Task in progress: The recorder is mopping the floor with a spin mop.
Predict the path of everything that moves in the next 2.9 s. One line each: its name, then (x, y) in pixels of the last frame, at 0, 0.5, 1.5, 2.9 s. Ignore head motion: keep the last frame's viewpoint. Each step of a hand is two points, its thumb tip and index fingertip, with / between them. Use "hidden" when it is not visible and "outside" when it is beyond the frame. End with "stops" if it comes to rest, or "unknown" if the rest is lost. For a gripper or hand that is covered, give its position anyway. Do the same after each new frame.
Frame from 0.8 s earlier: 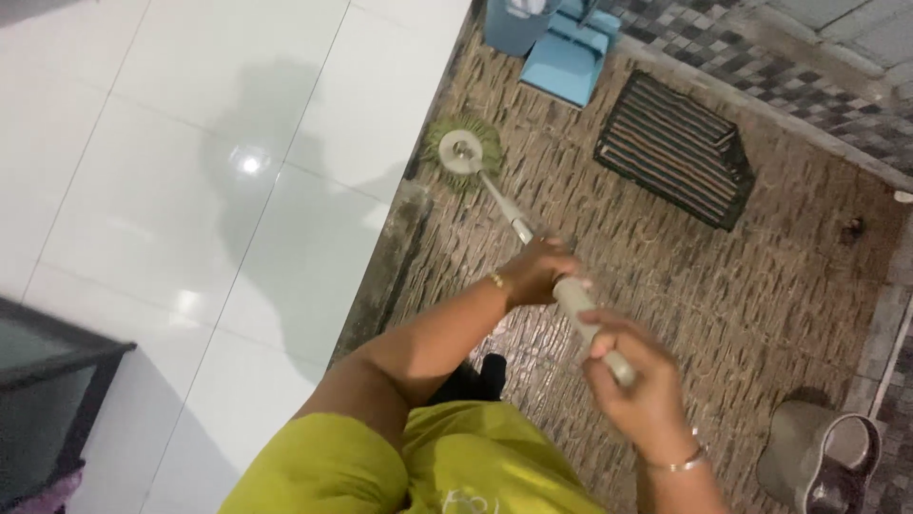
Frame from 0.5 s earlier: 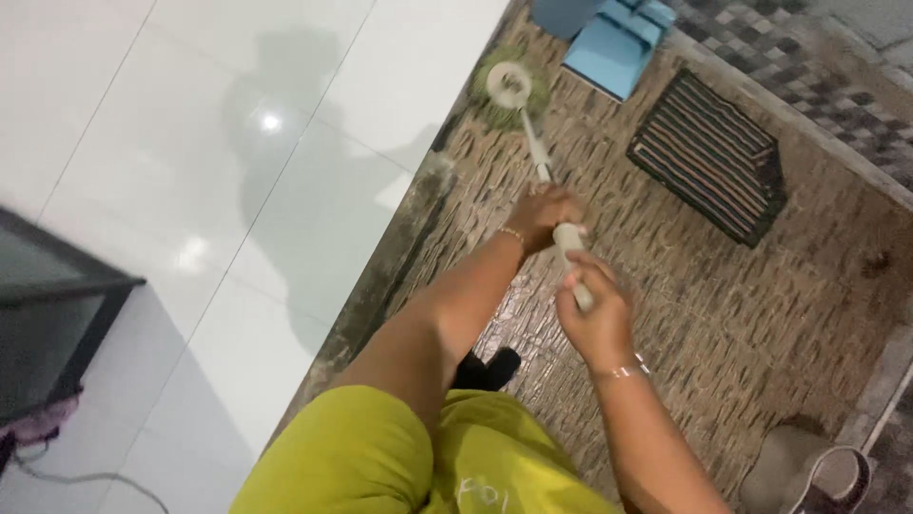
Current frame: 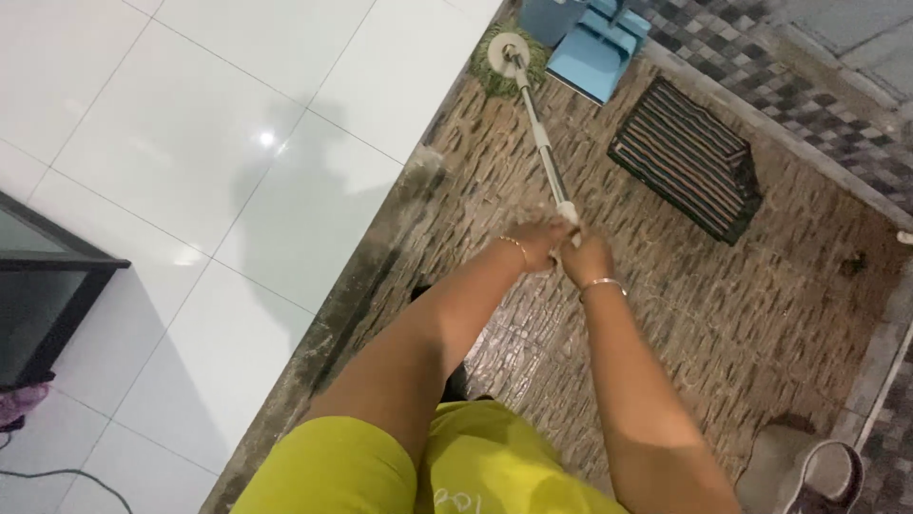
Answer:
spin mop with green head: (542, 138) (608, 337) (624, 255) (661, 371)
left hand: (552, 265)/(578, 225) (655, 450)/(668, 440) (647, 343)/(637, 349) (686, 450)/(685, 439)
right hand: (568, 234)/(581, 210) outside/(707, 484) (679, 435)/(687, 392) outside/(782, 513)

